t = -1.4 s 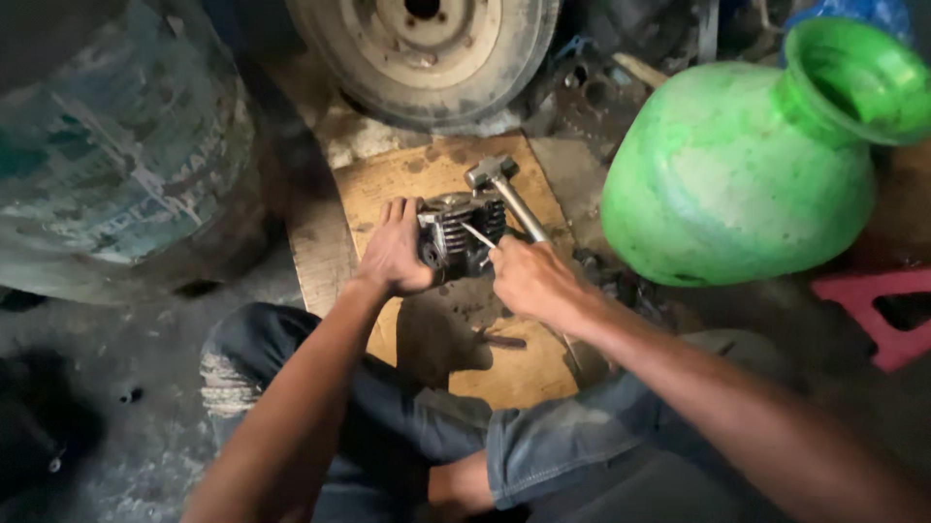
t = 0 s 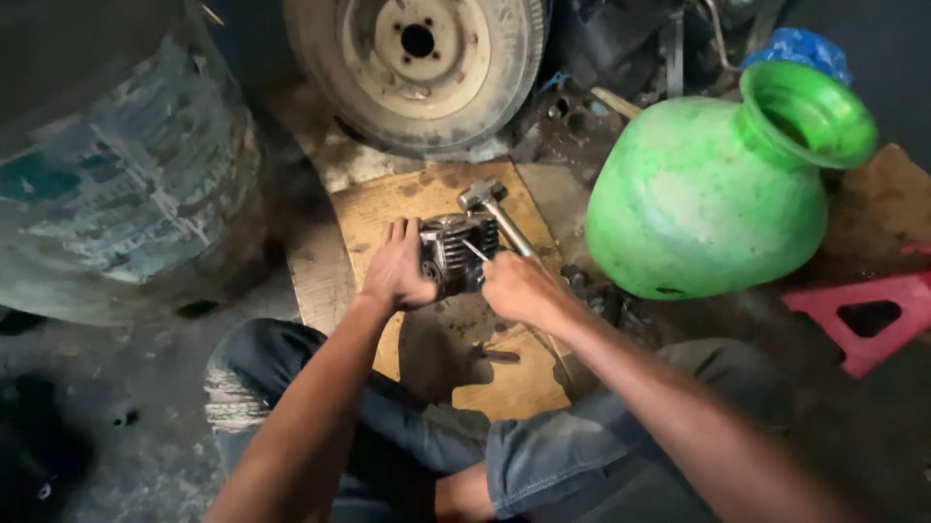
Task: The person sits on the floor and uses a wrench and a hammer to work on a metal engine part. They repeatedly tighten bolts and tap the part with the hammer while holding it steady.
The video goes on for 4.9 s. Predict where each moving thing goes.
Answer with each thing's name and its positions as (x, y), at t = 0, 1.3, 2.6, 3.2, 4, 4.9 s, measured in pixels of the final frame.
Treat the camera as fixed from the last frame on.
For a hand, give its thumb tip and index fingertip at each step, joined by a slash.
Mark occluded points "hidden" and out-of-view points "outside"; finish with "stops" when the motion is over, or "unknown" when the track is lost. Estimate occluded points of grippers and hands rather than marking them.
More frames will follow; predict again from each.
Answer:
green-handled screwdriver: (487, 260) (505, 261) (492, 192) (504, 206) (506, 206) (517, 198)
left hand: (443, 281)/(411, 220) (436, 275)/(425, 224) (424, 279)/(411, 219) (436, 274)/(421, 221) (439, 275)/(426, 222) (432, 284)/(416, 222)
right hand: (492, 276)/(500, 286) (506, 274)/(516, 276) (513, 142)/(507, 165) (568, 151)/(550, 181) (533, 158)/(524, 181) (550, 172)/(548, 198)

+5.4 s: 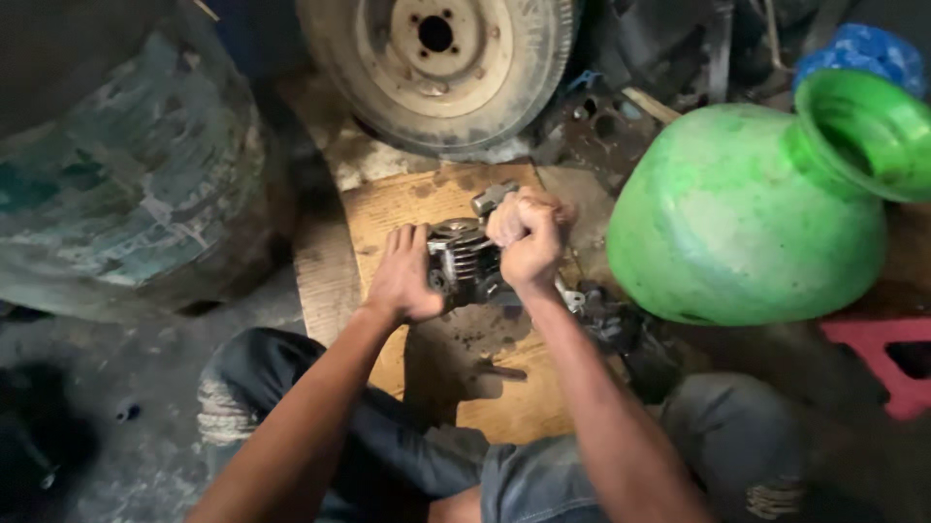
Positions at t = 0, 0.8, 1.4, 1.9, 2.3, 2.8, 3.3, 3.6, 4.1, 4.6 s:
green-handled screwdriver: (498, 237) (510, 222) (507, 227) (492, 231) (478, 242) (506, 228) (487, 244) (513, 223) (495, 241) (508, 228)
left hand: (432, 295)/(421, 228) (452, 287)/(412, 221) (445, 288)/(416, 224) (432, 292)/(416, 225) (441, 287)/(420, 223) (461, 279)/(417, 222) (439, 291)/(416, 224) (448, 282)/(418, 222) (440, 291)/(420, 222) (440, 282)/(417, 219)
right hand: (538, 197)/(543, 225) (540, 191)/(542, 221) (543, 186)/(544, 211) (529, 201)/(527, 232) (515, 204)/(513, 227) (541, 204)/(540, 228) (533, 199)/(535, 225) (541, 209)/(540, 236) (535, 180)/(536, 211) (539, 210)/(541, 234)

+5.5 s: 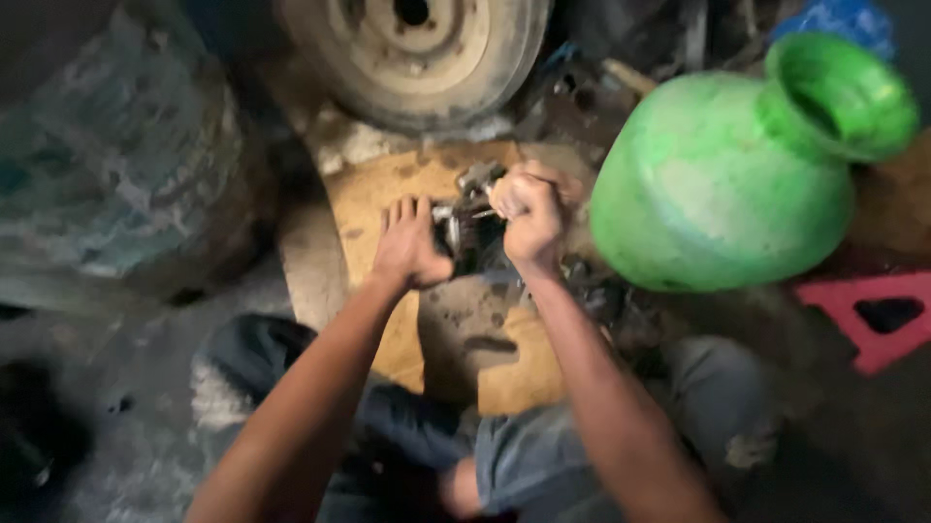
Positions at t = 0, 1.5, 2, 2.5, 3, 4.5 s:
finned metal engine cylinder head: (465, 238) (433, 278) (436, 257) (445, 265) stops
green-handled screwdriver: (496, 211) (511, 215) (515, 206) (529, 190) (512, 224) (521, 223)
left hand: (450, 260)/(422, 195) (431, 294)/(437, 222) (462, 269)/(415, 222) (457, 278)/(428, 227) (455, 275)/(435, 221) (462, 279)/(436, 218)
right hand: (522, 194)/(523, 217) (544, 150)/(530, 171) (576, 166)/(565, 190) (575, 164)/(563, 189) (579, 167)/(564, 194) (599, 171)/(583, 198)

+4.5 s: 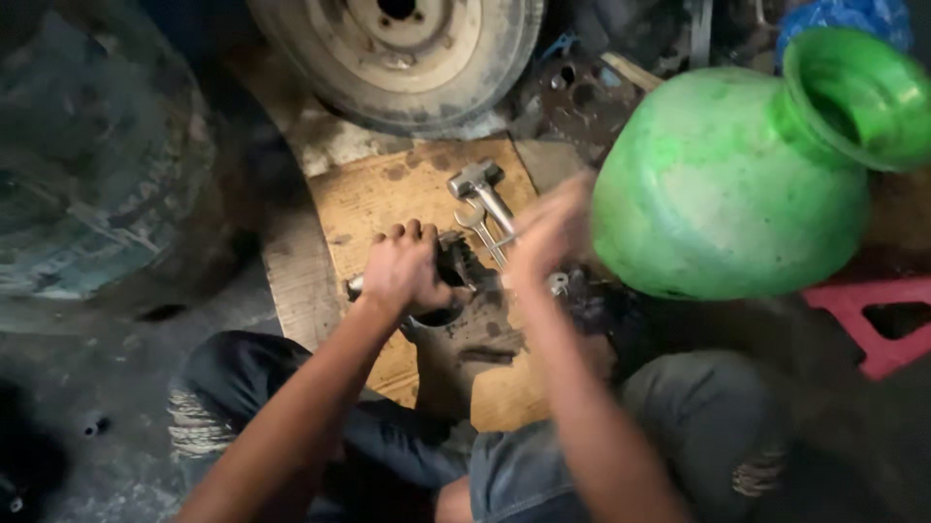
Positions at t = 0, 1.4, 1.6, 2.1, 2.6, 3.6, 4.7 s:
right hand: (597, 177)/(580, 207) (571, 202)/(548, 228) (581, 193)/(561, 218) (544, 204)/(527, 225) (518, 246)/(515, 240) (515, 255)/(518, 252) (521, 234)/(525, 235)

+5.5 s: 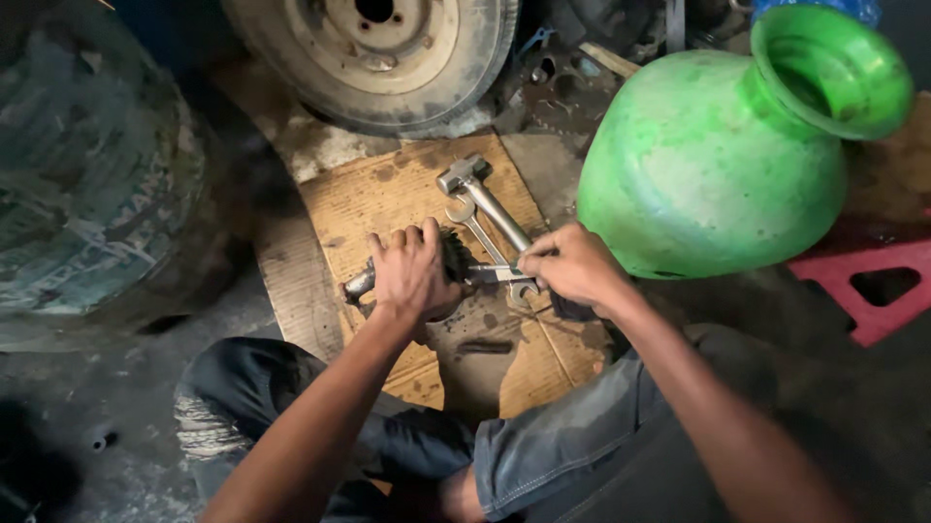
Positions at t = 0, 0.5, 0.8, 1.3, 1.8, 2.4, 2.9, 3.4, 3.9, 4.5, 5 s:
finned metal engine cylinder head: (444, 273) (445, 268) (442, 249) (425, 271) (414, 275) (427, 276) (433, 301) (459, 350) stops
green-handled screwdriver: (524, 264) (515, 251) (507, 254) (493, 258) (506, 194) (503, 170) (501, 185) (494, 226) (469, 256) (472, 250) (480, 228)
left hand: (458, 289)/(424, 226) (467, 289)/(422, 238) (425, 252)/(421, 228) (455, 287)/(407, 237) (432, 284)/(384, 259) (432, 271)/(395, 243) (430, 313)/(407, 278) (441, 339)/(439, 288) (436, 326)/(440, 290) stops
right hand: (525, 268)/(523, 264) (520, 237)/(518, 246) (446, 280)/(462, 279) (499, 248)/(497, 248) (501, 164)/(503, 151) (580, 80)/(543, 131) (565, 104)/(536, 158) (542, 143)/(517, 194) (515, 166)/(496, 212) (517, 172)/(498, 216) (497, 196)/(470, 244)

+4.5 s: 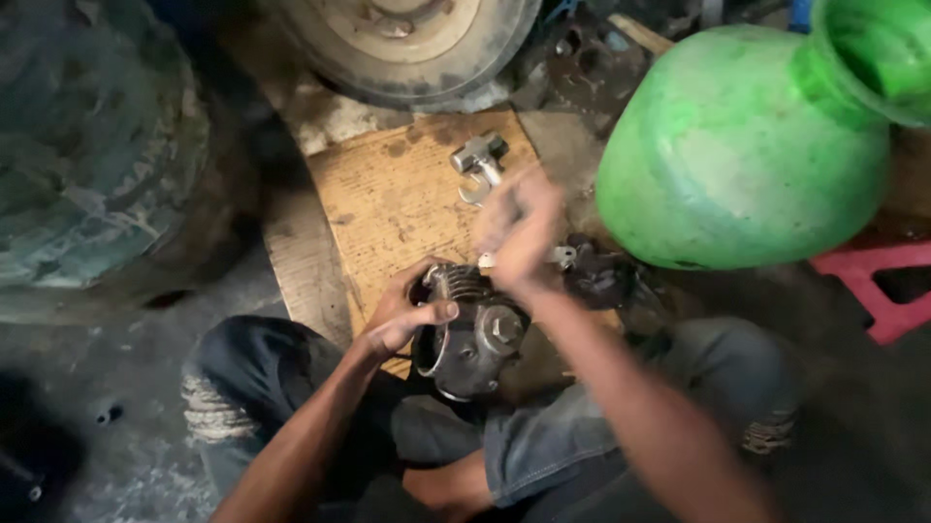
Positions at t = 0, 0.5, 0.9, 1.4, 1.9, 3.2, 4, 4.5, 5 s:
finned metal engine cylinder head: (468, 331) (470, 336) (468, 337) (469, 338) (466, 350) (471, 351) (478, 354) (470, 352) (471, 353)
green-handled screwdriver: (498, 240) (512, 218) (476, 245) (504, 214) (460, 254) (470, 253) (511, 238) (486, 253) (521, 248)
left hand: (452, 314)/(455, 278) (451, 321)/(454, 281) (456, 325)/(460, 286) (459, 325)/(461, 283) (468, 323)/(461, 281) (472, 334)/(463, 302) (467, 346)/(462, 304) (461, 344)/(459, 304) (455, 340)/(456, 308)
right hand: (550, 159)/(527, 206) (532, 184)/(499, 234) (506, 180)/(485, 212) (527, 178)/(499, 224) (490, 191)/(476, 219) (504, 183)/(482, 221) (531, 189)/(509, 232) (529, 182)/(500, 213) (583, 178)/(543, 226)

